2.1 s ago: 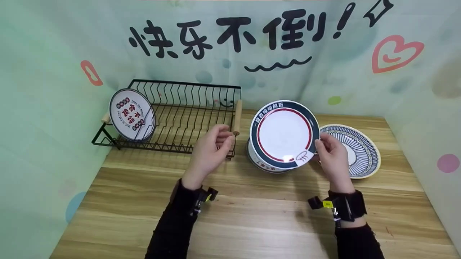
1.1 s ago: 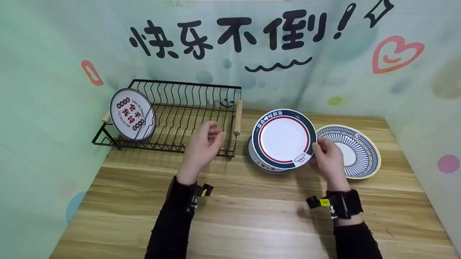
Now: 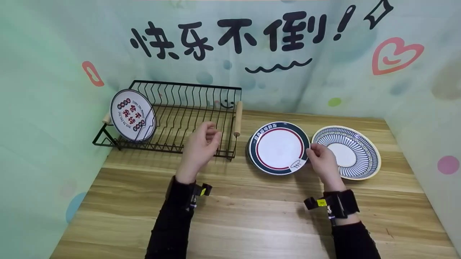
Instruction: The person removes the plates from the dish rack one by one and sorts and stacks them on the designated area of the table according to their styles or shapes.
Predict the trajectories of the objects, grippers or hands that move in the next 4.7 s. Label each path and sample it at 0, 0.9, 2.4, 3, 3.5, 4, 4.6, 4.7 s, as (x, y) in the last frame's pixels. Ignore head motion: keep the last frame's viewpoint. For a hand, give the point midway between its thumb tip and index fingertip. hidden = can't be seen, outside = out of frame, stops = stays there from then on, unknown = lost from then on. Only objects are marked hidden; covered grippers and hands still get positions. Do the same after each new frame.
left hand: (217, 123) (217, 124) (217, 123) (214, 124) (209, 123) (197, 122) (182, 122) (179, 121)

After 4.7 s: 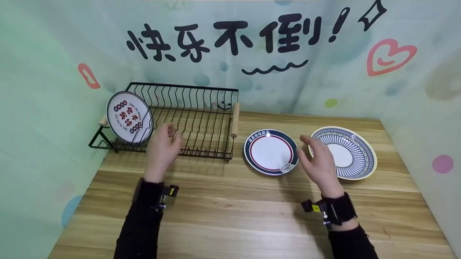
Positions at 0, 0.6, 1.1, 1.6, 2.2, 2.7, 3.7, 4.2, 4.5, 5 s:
left hand: (176, 123) (160, 125) (150, 123) (136, 121) (114, 117) (106, 111) (107, 110) (110, 113) (109, 116) (108, 118)

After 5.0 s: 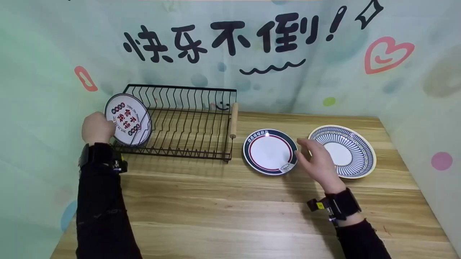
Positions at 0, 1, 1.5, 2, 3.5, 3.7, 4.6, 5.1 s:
white plate with red Chinese characters: (128, 119) (128, 119) (128, 119) (126, 114) (122, 98) (124, 97) (141, 97) (149, 97)
left hand: (106, 121) (105, 121) (107, 122) (108, 116) (100, 107) (101, 107) (119, 111) (128, 111)

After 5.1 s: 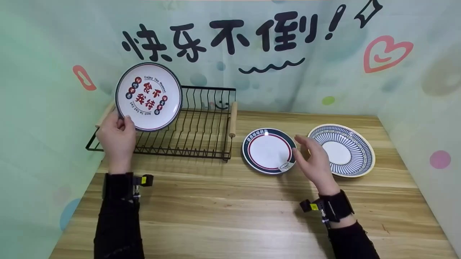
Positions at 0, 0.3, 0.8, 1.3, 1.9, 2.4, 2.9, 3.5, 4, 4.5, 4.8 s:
white plate with red Chinese characters: (148, 96) (156, 97) (171, 99) (184, 101) (195, 105) (202, 108) (217, 113) (236, 122) (249, 132) (257, 139) (259, 141)
left hand: (127, 111) (135, 113) (149, 113) (161, 115) (172, 119) (178, 121) (191, 124) (208, 129) (219, 136) (227, 140) (229, 141)

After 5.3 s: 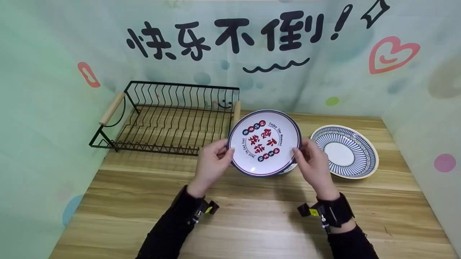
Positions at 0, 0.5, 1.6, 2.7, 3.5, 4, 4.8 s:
white plate with red Chinese characters: (264, 143) (265, 144) (268, 143) (278, 138) (279, 141) (278, 144) (279, 147)
left hand: (234, 142) (235, 143) (234, 140) (223, 133) (223, 133) (222, 132) (215, 129)
right hand: (293, 141) (293, 142) (296, 140) (305, 138) (305, 141) (305, 143) (304, 146)

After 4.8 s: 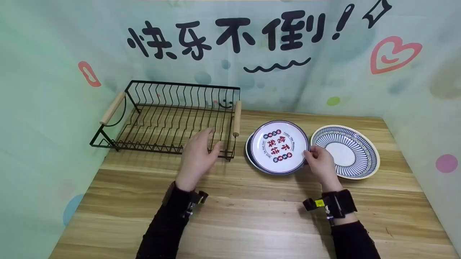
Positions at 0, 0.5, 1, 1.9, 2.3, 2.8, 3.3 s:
left hand: (215, 129) (213, 128) (212, 128) (209, 131) (202, 132) (193, 135) unknown

